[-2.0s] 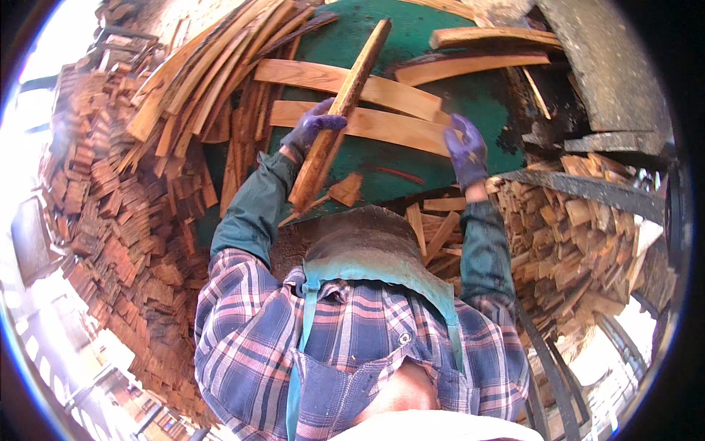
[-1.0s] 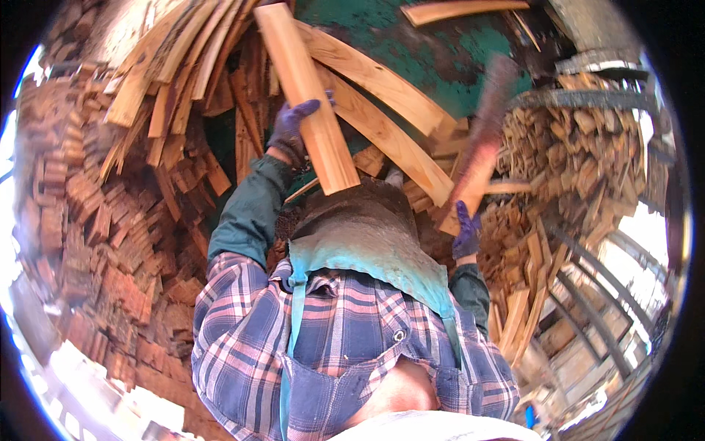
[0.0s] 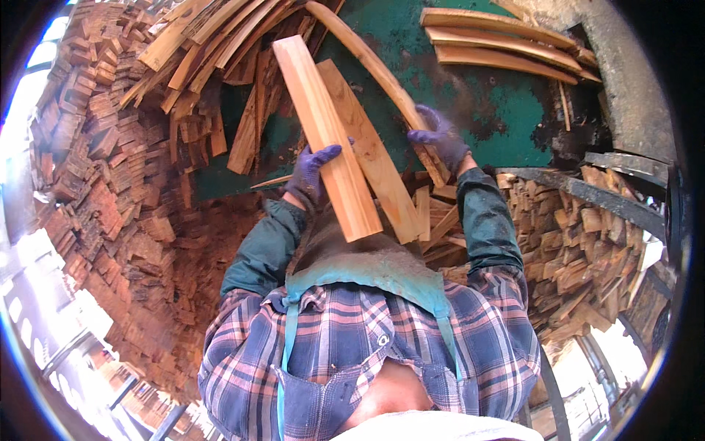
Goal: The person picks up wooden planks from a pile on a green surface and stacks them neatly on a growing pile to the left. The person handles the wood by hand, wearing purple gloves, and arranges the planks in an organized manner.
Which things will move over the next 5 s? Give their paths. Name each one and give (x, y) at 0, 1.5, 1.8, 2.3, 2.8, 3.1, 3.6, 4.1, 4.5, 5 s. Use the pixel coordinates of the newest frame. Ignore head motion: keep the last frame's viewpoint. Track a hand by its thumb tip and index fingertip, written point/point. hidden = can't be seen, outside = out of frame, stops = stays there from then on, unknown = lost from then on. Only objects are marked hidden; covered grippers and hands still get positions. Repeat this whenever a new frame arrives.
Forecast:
pale wooden plank: (327, 138) (266, 178) (291, 133) (253, 125) (72, 297) hidden hidden hidden hidden hidden
pale wooden plank: (380, 77) (276, 131) (304, 131) (264, 124) (71, 277) hidden hidden hidden hidden hidden
pale wooden plank: (369, 149) (381, 114) (359, 117) (293, 112) (69, 276) hidden hidden hidden hidden hidden
long pale plank: hidden hidden hidden hidden hidden hidden (390, 36) (408, 48) (508, 97) (509, 131)
reddish bark-edged plank: hidden hidden hidden hidden hidden hidden (541, 32) (541, 32) (541, 32) (479, 33)
left hand: (338, 146)/(340, 135) (278, 139)/(286, 127) (309, 134)/(314, 125) (269, 154)/(267, 136) (53, 294)/(42, 295) (88, 316)/(82, 316) (106, 108)/(98, 84) (333, 102)/(336, 69) (461, 83)/(468, 59) (439, 49)/(431, 46)
right hand: (412, 130)/(416, 110) (413, 168)/(372, 159) (348, 186)/(357, 160) (285, 141)/(282, 134) (193, 195)/(189, 186) (221, 184)/(224, 181) (316, 153)/(313, 150) (468, 120)/(453, 112) (481, 100)/(476, 86) (514, 126)/(499, 119)

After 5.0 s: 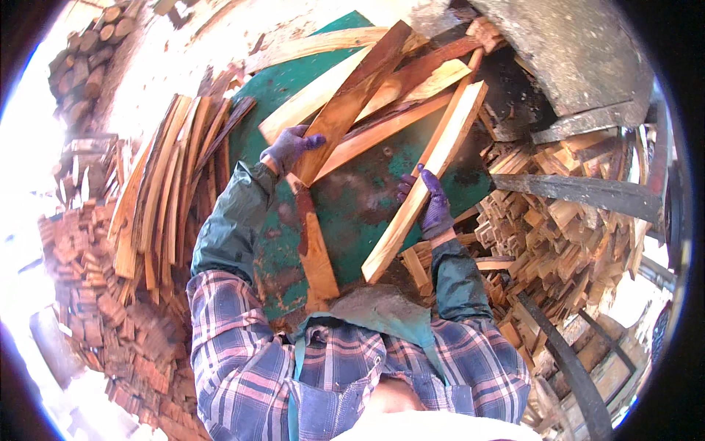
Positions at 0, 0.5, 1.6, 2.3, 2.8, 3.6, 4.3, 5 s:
long pale plank: (427, 176) (419, 181) (343, 212) (427, 254) (352, 237) (286, 259) (459, 396) hidden
reddish bark-edged plank: (352, 99) (394, 167) (306, 192) (315, 172) (261, 215) (307, 242) (460, 414) hidden
long pale plank: (314, 97) (314, 97) (241, 220) (422, 234) (326, 222) (275, 240) (461, 403) hidden
short bark-tipped board: (315, 243) (315, 243) (315, 243) (315, 243) (315, 243) (315, 243) (312, 253) (308, 263)
left hand: (327, 138)/(324, 132) (335, 189)/(341, 166) (252, 266)/(256, 245) (323, 205)/(302, 168) (264, 235)/(254, 205) (285, 254)/(290, 242) (417, 325)/(427, 317) (321, 237)/(321, 222)
right hand: (428, 171)/(417, 165) (434, 171)/(403, 161) (335, 195)/(334, 192) (435, 233)/(409, 221) (338, 205)/(323, 205) (298, 306)/(290, 288) (454, 405)/(461, 401) (417, 283)/(428, 272)

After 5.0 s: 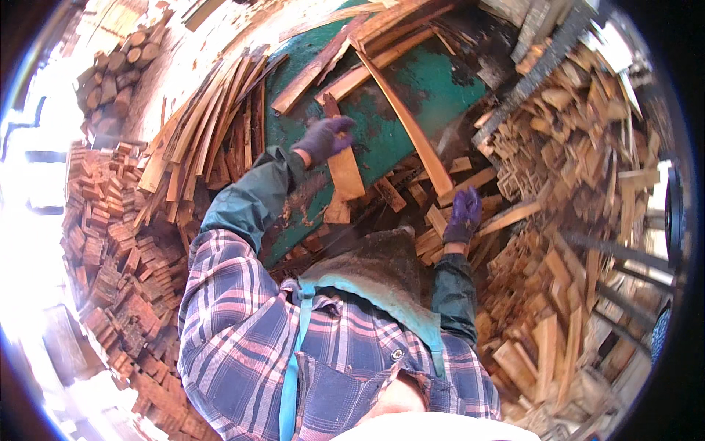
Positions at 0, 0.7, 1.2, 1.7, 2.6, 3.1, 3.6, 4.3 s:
short bark-tipped board: (343, 160) (348, 191) (366, 216) hidden hidden hidden hidden hidden
narrow bark-backed slat: (408, 121) (423, 82) (376, 97) (374, 93) (364, 97) (346, 137) (325, 201) (277, 159)
orange bark-edged plank: (374, 66) (374, 66) (350, 82) (320, 86) (320, 86) (336, 121) (314, 188) (279, 178)
red-brown tapered plank: (319, 64) (319, 64) (319, 64) (317, 60) (228, 116) stops
bundle of orange planks: (397, 22) (397, 22) (397, 22) (397, 22) (397, 22) (372, 68) (396, 110) (435, 120)
left hand: (354, 137)/(354, 127) (352, 128)/(343, 113) (347, 156)/(338, 144) (317, 107)/(303, 85) (300, 135)/(282, 105) (332, 180)/(326, 153) (290, 247)/(281, 218) (287, 123)/(274, 105)
right hand: (458, 196)/(467, 189) (410, 143)/(410, 132) (366, 121)/(364, 125) (366, 128)/(383, 123) (341, 147)/(342, 144) (363, 77)/(331, 56) (395, 104)/(363, 95) (408, 110)/(430, 96)

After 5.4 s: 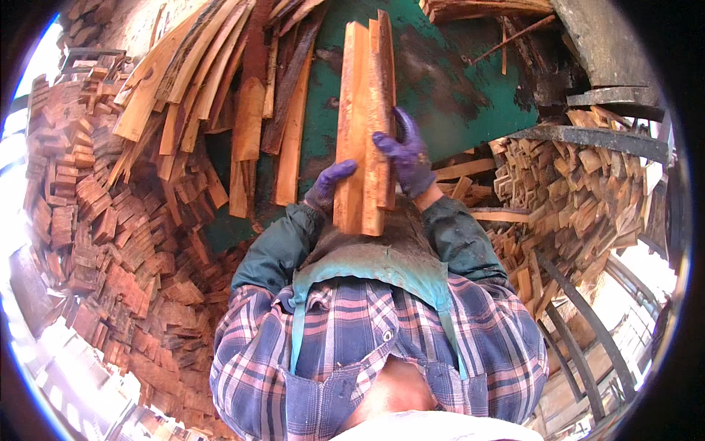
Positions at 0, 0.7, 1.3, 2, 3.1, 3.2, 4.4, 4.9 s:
bundle of orange planks: (363, 127) (325, 143) (432, 136) (487, 80) (466, 114) (462, 113) (397, 82) (397, 82)
bundle of long bark-edged planks: (485, 9) (485, 9) (485, 9) (485, 9) (423, 3) (421, 6) (293, 98) (225, 79)
left hand: (348, 165)/(367, 161) (326, 177)/(344, 170) (392, 193)/(395, 149) (430, 134)/(430, 100) (374, 31)/outside (373, 35)/(359, 3) (326, 148)/(319, 115) (236, 119)/(229, 94)
right hand: (375, 135)/(391, 108) (337, 90)/(347, 61) (412, 150)/(460, 134) (657, 165)/(663, 171) (476, 117)/(462, 114) (469, 116)/(456, 115) (316, 91)/(314, 78) (258, 53)/(252, 57)

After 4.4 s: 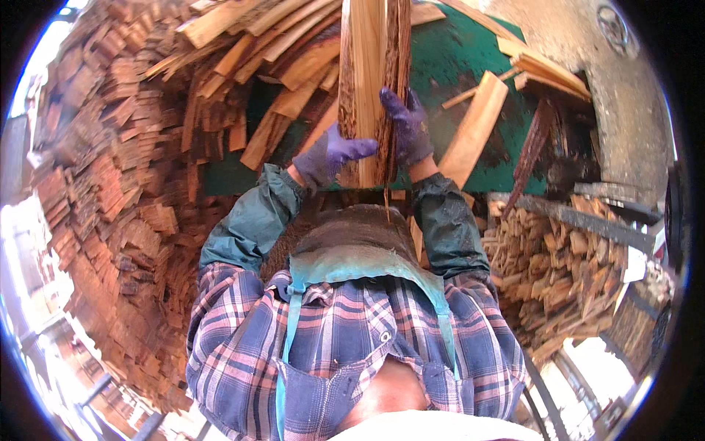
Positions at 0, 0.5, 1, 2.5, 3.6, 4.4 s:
bundle of long bark-edged planks: (372, 88) (308, 45) (328, 38) (374, 14) stops
bundle of bark-edged planks: (551, 75) (551, 75) (551, 75) (548, 77) (435, 90) (450, 116)
left hand: (377, 141)/(378, 114) (305, 83)/(305, 60) (312, 88)/(308, 64) (500, 84)/(505, 59) (409, 133)/(409, 122) (454, 179)/(462, 170)
right hand: (388, 93)/(386, 83) (347, 39)/(337, 41) (353, 49)/(367, 39) (577, 221)/(571, 214) (426, 107)/(416, 114) (435, 131)/(457, 115)

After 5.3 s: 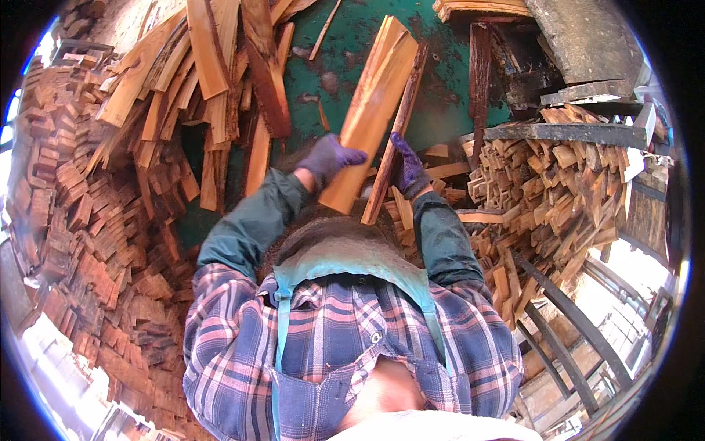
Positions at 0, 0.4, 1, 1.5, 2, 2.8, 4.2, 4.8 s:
bundle of orange planks: (397, 138) (385, 167) (629, 199) hidden hidden hidden hidden hidden
bundle of bark-edged planks: (369, 116) (343, 84) (352, 69) (311, 41) (311, 41) (294, 87) (301, 50) (289, 47)
bundle of tan planks: hidden hidden (477, 9) (477, 9) (462, 30) (327, 92) (331, 78) (345, 83)
left hand: (366, 156)/(351, 149) (312, 148)/(293, 115) (333, 104)/(320, 68) (339, 61)/(324, 23) (410, 55)/(391, 42) (320, 125)/(283, 95) (326, 68)/(299, 36) (309, 68)/(296, 38)
right hand: (395, 136)/(385, 136) (385, 201)/(371, 192) (618, 210)/(617, 200) (606, 170)/(611, 165) (452, 72)/(441, 75) (332, 118)/(345, 118) (455, 227)/(464, 215) (337, 148)/(342, 140)

